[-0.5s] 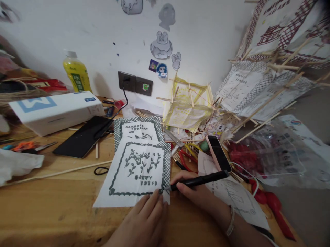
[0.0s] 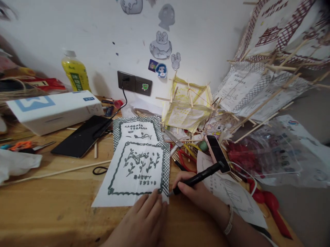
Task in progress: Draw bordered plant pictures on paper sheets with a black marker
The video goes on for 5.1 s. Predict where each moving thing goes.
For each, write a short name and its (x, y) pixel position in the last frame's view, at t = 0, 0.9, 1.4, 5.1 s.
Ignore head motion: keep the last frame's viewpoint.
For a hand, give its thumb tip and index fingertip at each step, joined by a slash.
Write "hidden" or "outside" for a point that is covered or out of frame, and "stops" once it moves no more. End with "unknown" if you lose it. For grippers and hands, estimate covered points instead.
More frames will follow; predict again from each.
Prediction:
left hand: (162, 230)/(167, 205) (168, 232)/(165, 207) (165, 232)/(164, 213) unknown
right hand: (174, 184)/(174, 193) (173, 186)/(173, 193) (172, 189)/(168, 190) (182, 179)/(177, 185)

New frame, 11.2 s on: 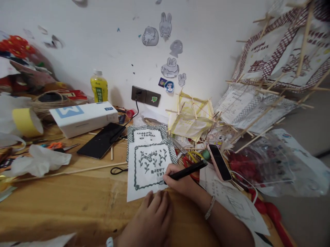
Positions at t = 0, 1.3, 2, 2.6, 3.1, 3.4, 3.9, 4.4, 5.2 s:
black marker: (186, 172) (187, 172) (189, 166) (188, 168) (189, 167) (188, 169) (187, 163) (189, 167) (191, 164)
left hand: (174, 234)/(173, 204) (175, 236)/(173, 205) (158, 233)/(171, 204) (157, 234)/(170, 205) (158, 234)/(172, 205) (157, 235)/(171, 204) (157, 235)/(171, 205) (160, 231)/(172, 203) (158, 233)/(172, 205)
right hand: (164, 177)/(168, 181) (166, 176)/(169, 179) (171, 174)/(173, 178) (170, 175)/(172, 178) (172, 172)/(173, 176) (170, 172)/(172, 176) (173, 175)/(176, 178) (171, 171)/(174, 176) (174, 171)/(176, 175)

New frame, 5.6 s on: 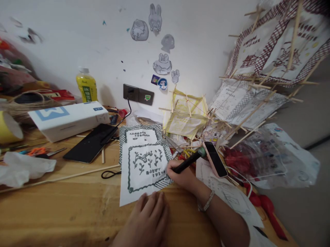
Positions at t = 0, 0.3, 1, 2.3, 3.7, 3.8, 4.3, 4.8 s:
black marker: (186, 163) (184, 163) (187, 161) (193, 162) (184, 186) (184, 185) (186, 185) (188, 180)
left hand: (159, 232)/(168, 205) (155, 233)/(168, 204) (163, 233)/(168, 205) (162, 231)/(169, 204) (175, 241)/(173, 205) (174, 239)/(172, 205) stops
right hand: (168, 170)/(171, 175) (170, 173)/(173, 176) (170, 170)/(172, 173) (171, 166)/(174, 172) (157, 191)/(159, 194) (158, 190)/(159, 193) (160, 186)/(161, 191) (164, 180)/(166, 186)

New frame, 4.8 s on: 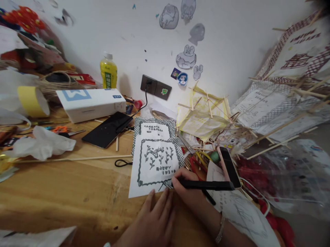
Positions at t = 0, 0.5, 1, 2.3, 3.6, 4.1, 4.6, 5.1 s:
black marker: (200, 185) (200, 193) (198, 191) (200, 187) (203, 182) (204, 181) (204, 178) (204, 177)
right hand: (173, 179)/(175, 185) (170, 186)/(172, 192) (169, 187)/(169, 192) (173, 182)/(173, 188) (177, 176)/(177, 184) (178, 179)/(180, 187) (179, 176)/(181, 183) (180, 176)/(183, 184)

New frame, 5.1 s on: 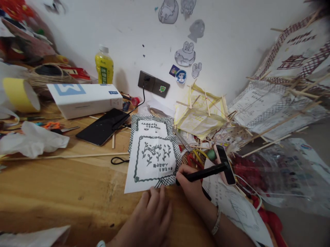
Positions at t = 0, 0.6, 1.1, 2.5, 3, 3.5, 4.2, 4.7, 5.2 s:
black marker: (201, 174) (201, 173) (204, 172) (202, 171) (204, 171) (202, 170) (204, 170) (195, 174) (187, 177)
left hand: (173, 234)/(170, 202) (173, 234)/(170, 202) (173, 233)/(170, 202) (172, 234)/(170, 202) (173, 235)/(170, 202) (172, 233)/(170, 201) (173, 234)/(171, 202) (171, 227)/(170, 201) (166, 205)/(170, 200)
right hand: (178, 174)/(180, 181) (178, 172)/(181, 179) (181, 169)/(183, 177) (179, 169)/(181, 177) (182, 167)/(184, 176) (180, 170)/(183, 178) (183, 166)/(185, 175) unknown

